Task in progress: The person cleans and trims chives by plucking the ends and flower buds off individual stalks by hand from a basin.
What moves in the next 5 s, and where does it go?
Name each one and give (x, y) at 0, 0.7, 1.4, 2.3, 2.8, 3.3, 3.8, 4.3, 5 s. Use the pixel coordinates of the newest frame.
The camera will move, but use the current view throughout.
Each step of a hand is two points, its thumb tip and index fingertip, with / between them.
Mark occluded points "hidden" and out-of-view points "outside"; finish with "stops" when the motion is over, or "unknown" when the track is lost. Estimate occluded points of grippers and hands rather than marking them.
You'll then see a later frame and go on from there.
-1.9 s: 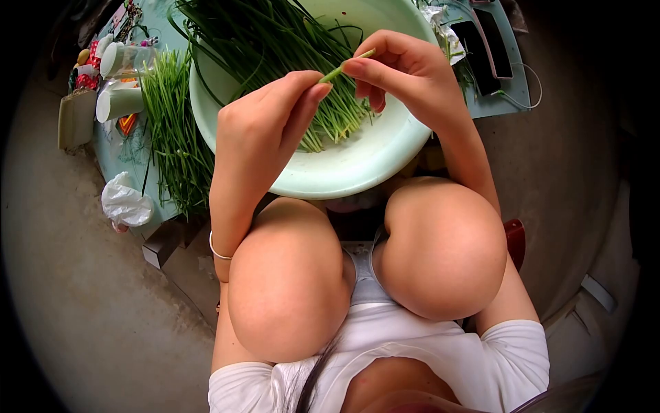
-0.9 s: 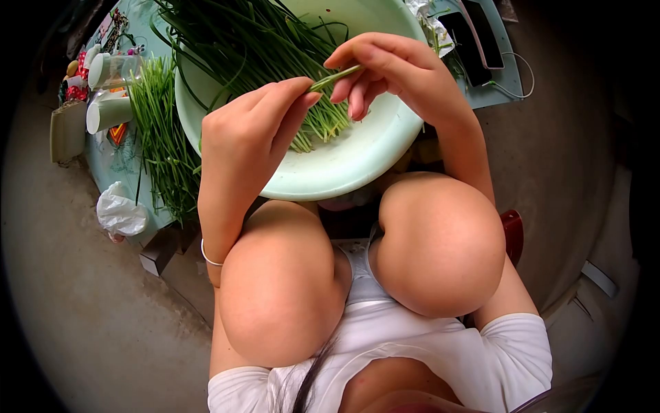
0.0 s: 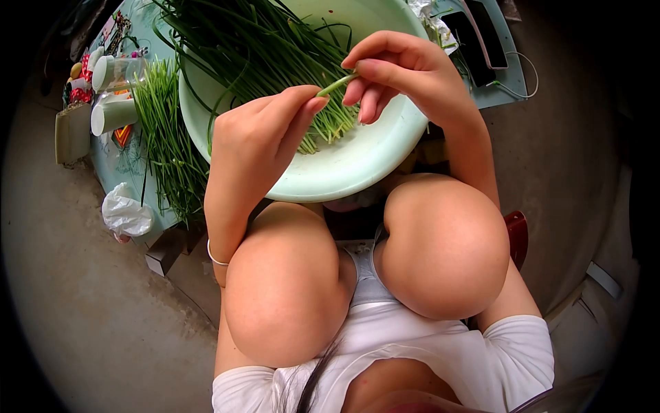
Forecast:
left hand: (318, 105)/(310, 99) (317, 101)/(313, 98) (314, 101)/(316, 106) (315, 101)/(312, 101) (312, 99)/(318, 107) (304, 95)/(319, 120) (325, 109)/(328, 113) (317, 108)/(322, 110) (310, 107)/(313, 105)
right hand: (364, 64)/(344, 66) (363, 66)/(345, 64) (359, 61)/(343, 60) (353, 68)/(333, 71) (358, 73)/(339, 71) outside (367, 70)/(361, 77) (374, 68)/(359, 72) (366, 60)/(357, 62)

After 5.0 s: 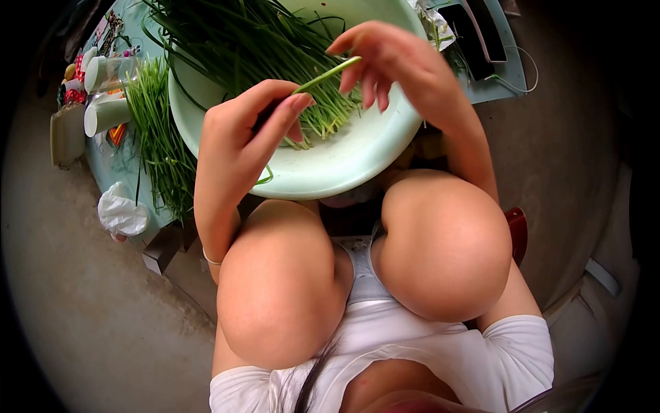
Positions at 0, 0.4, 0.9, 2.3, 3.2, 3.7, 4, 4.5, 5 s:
green chive stalk: (315, 82) (308, 79) (308, 96) (153, 145) (208, 83) (204, 91) (205, 92) (187, 95) (191, 103)
left hand: (299, 102)/(304, 100) (293, 101)/(299, 95) (296, 109)/(304, 87) (58, 145)/(84, 93) (128, 75)/(151, 48) (123, 86)/(140, 60) (125, 86)/(142, 61) (112, 98)/(128, 74) (120, 108)/(134, 84)
right hand: (358, 52)/(349, 53) (425, 23)/(401, 32) (344, 80)/(336, 64) (258, 147)/(236, 161) (291, 108)/(260, 129) (311, 155)/(291, 145) (303, 137)/(289, 137) (314, 148)/(294, 141) (348, 103)/(314, 113)

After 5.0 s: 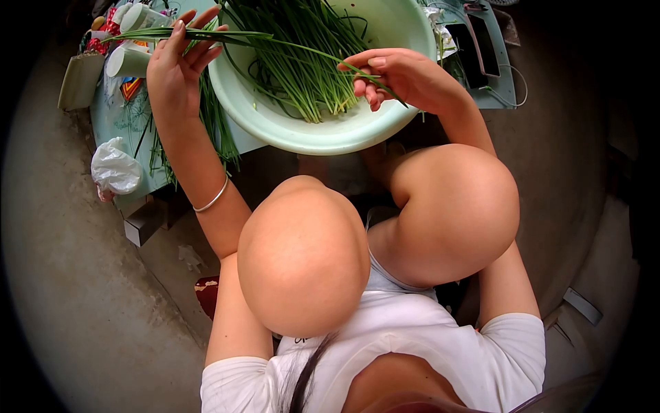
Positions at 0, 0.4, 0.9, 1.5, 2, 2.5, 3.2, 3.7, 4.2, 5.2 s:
green chive stalk: (247, 36) (246, 38) (243, 39) (230, 39) (212, 43) (92, 83) hidden hidden hidden hidden
left hand: (178, 27)/(194, 16) (177, 29)/(194, 17) (178, 30)/(194, 19) (156, 41)/(171, 32) (140, 54)/(154, 41) (100, 80)/(105, 72) (233, 71)/(243, 51) (284, 101)/(294, 98) (293, 97)/(297, 92) outside
right hand: (375, 62)/(344, 69) (368, 67)/(349, 64) (366, 61)/(344, 66) (382, 67)/(358, 76) (393, 69)/(373, 77) (468, 31)/(460, 20) (447, 30)/(448, 17) (425, 46)/(423, 28) (419, 51)/(414, 35) outside

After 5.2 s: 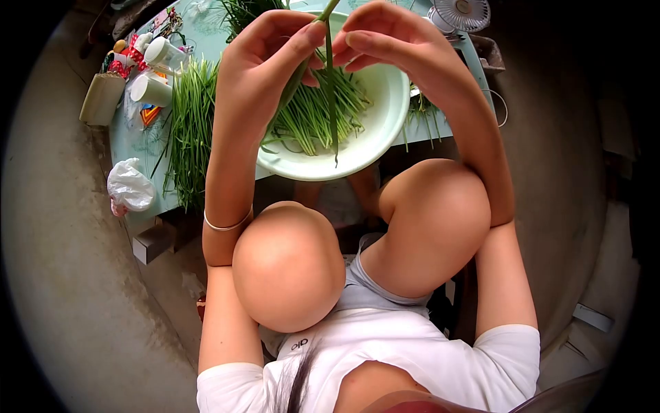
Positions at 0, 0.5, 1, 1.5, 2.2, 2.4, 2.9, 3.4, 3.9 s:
green chive stalk: (324, 19) (335, 41) (342, 45) (352, 51) (370, 76) (375, 65) (369, 66) (364, 69) (360, 67)
left hand: (316, 29)/(322, 24) (328, 52)/(324, 49) (334, 54)/(333, 56) (340, 56)/(345, 62) (366, 65)/(379, 78) (376, 70)/(380, 76) (365, 69)/(377, 80) (359, 70)/(371, 81) (355, 73)/(362, 81)
right hand: (351, 36)/(339, 33) (353, 58)/(360, 52) (390, 40)/(397, 34) (415, 42)/(418, 39) (387, 62)/(377, 60) (384, 58)/(378, 59) (384, 60)/(373, 58) (392, 61)/(385, 59) (406, 58)/(400, 56)

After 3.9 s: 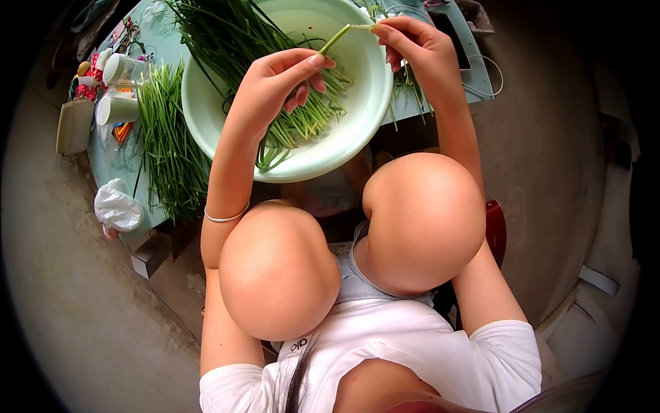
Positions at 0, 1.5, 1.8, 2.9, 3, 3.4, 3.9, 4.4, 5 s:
green chive stalk: (326, 49) (311, 64) (312, 63) (324, 60) (324, 60) (284, 49) (274, 45) (288, 46) (280, 48)
left hand: (320, 57)/(331, 65) (342, 72)/(342, 75) (340, 71)/(341, 70) (349, 68)/(354, 69) (350, 70)/(355, 72) (313, 49)/(325, 48) (301, 41)/(312, 39) (312, 42)/(321, 43) (305, 42)/(314, 41)
right hand: (383, 31)/(376, 28) (374, 43)/(363, 26) (376, 47)/(368, 32) (382, 36)/(381, 30) (394, 31)/(393, 26) (411, 33)/(415, 33) (375, 49)/(360, 51) (348, 69)/(332, 65) (418, 28)/(417, 19)

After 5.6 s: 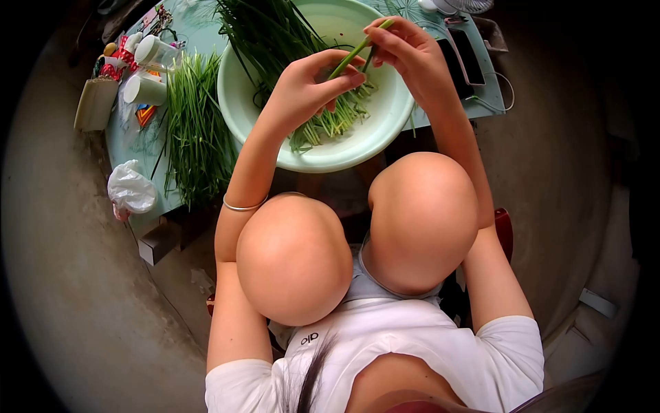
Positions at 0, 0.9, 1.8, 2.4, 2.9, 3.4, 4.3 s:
green chive stalk: (342, 66) hidden (275, 45) (272, 57) (276, 60) (279, 62) (260, 65)

